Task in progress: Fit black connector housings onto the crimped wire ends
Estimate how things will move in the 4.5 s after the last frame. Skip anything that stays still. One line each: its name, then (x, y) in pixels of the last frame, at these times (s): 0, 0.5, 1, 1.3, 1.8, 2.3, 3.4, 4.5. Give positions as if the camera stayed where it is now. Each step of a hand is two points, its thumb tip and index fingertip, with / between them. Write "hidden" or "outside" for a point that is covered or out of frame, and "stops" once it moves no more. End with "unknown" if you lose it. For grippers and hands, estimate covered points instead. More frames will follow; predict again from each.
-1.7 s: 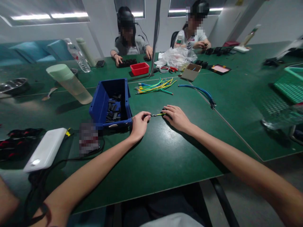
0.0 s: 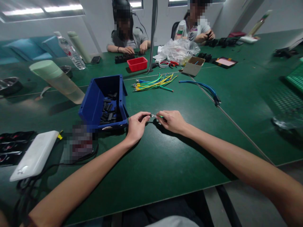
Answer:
black connector housing: (148, 116) (150, 118) (151, 119) (151, 119) (152, 118) (152, 116) (154, 116) (156, 117)

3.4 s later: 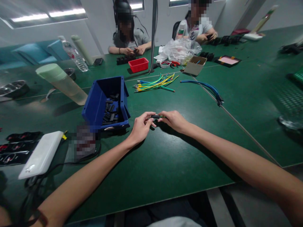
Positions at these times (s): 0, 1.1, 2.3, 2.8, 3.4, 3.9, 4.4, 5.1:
short yellow-green wire: (162, 117) (162, 117) (162, 121) (160, 119) (161, 120) (165, 105) (162, 105) (162, 107)
black connector housing: (155, 117) (157, 118) (155, 120) (152, 119) (155, 120) (155, 116) (158, 120) (159, 122)
left hand: (154, 119)/(156, 115) (156, 120)/(157, 118) (152, 123)/(153, 117) (152, 121)/(153, 118) (154, 123)/(156, 122) (153, 118)/(155, 118) (157, 121)/(158, 124) (157, 124)/(157, 128)
right hand: (158, 120)/(157, 118) (159, 120)/(158, 119) (156, 123)/(156, 119) (157, 121)/(154, 120) (158, 122)/(157, 122) (164, 117)/(160, 116) (157, 119)/(157, 116) (158, 118)/(157, 117)

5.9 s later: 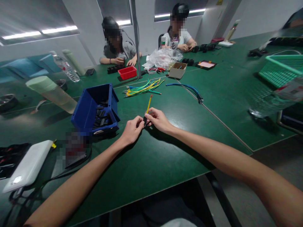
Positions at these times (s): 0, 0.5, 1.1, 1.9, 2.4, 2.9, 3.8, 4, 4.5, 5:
short yellow-green wire: (149, 106) (148, 106) (151, 110) (175, 96) (184, 91) (179, 91) (185, 93) stops
black connector housing: (145, 120) (145, 120) (147, 124) hidden hidden hidden (191, 99) stops
left hand: (145, 122)/(144, 126) (144, 122)/(144, 126) (146, 126)/(145, 128) (146, 130)/(146, 131) (146, 131)/(146, 132) (98, 97)/(99, 100) (107, 119)/(107, 119) (106, 117)/(108, 115) (104, 115)/(106, 116) (98, 108)/(100, 108)
right hand: (145, 116)/(146, 117) (145, 116)/(146, 116) (144, 123)/(147, 117) unknown

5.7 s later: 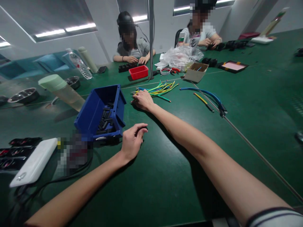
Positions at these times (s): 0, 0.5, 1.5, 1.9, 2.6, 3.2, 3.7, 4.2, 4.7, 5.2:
long yellow-green wire: hidden (152, 92) (178, 116) (178, 125) (179, 125) (179, 124) (181, 124) (179, 125) (179, 126) (177, 127)
black connector housing: (141, 129) (137, 121) (136, 121) (137, 124) (138, 124) (142, 127) (145, 128) (147, 131) stops
left hand: (145, 128)/(146, 125) (141, 122)/(139, 121) (138, 122)/(139, 121) (140, 124)/(142, 123) (141, 125)/(142, 121) (145, 128)/(146, 124) (148, 131)/(149, 127) (149, 133)/(152, 129) (149, 134)/(153, 129) (148, 134)/(154, 127)
right hand: (132, 102)/(135, 100) (132, 103)/(136, 101) (149, 123)/(155, 122) (154, 131)/(156, 130) (156, 131)/(157, 130) (157, 127)/(158, 125) (158, 128)/(157, 127) (159, 129)/(156, 130) (158, 129)/(156, 130) (156, 133)/(155, 130)

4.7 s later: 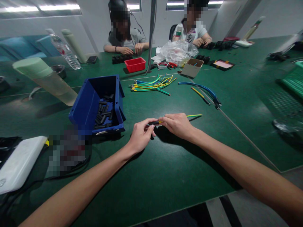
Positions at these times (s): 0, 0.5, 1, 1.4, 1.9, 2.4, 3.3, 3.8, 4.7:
long yellow-green wire: (184, 117) (183, 118) (182, 118) (182, 116) (181, 115) (180, 116) (182, 109) (190, 102) (178, 92)
black connector housing: (153, 123) (155, 123) (156, 123) (156, 123) (155, 123) (154, 124) (156, 122) (157, 123) (153, 116)
left hand: (155, 125)/(158, 121) (154, 126)/(160, 119) (157, 126)/(161, 120) (157, 127)/(159, 121) (157, 126)/(157, 123) (156, 128)/(157, 125) (153, 124)/(154, 122) (155, 123)/(155, 124) (152, 119)/(149, 119)
right hand: (163, 121)/(159, 122) (162, 124)/(159, 123) (163, 124)/(160, 124) (159, 124)/(160, 124) (158, 124)/(159, 123) (158, 125)/(159, 125) (163, 122)/(159, 122) (165, 121)/(159, 123) (160, 118)/(160, 118)

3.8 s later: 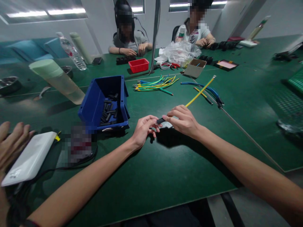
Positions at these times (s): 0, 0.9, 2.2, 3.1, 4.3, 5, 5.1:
long yellow-green wire: (193, 100) (181, 90) (181, 101) (185, 100) stops
black connector housing: (160, 120) (156, 114) (160, 120) (161, 119) (160, 118) stops
left hand: (159, 120)/(159, 121) (156, 117)/(153, 116) (159, 123)/(160, 121) (159, 125)/(160, 123) (159, 125)/(158, 122) (158, 123)/(157, 120) (157, 122)/(157, 119)
right hand: (168, 119)/(162, 121) (164, 116)/(163, 116) (162, 118)/(161, 118) (161, 119)/(161, 118) (163, 116)/(163, 115) stops

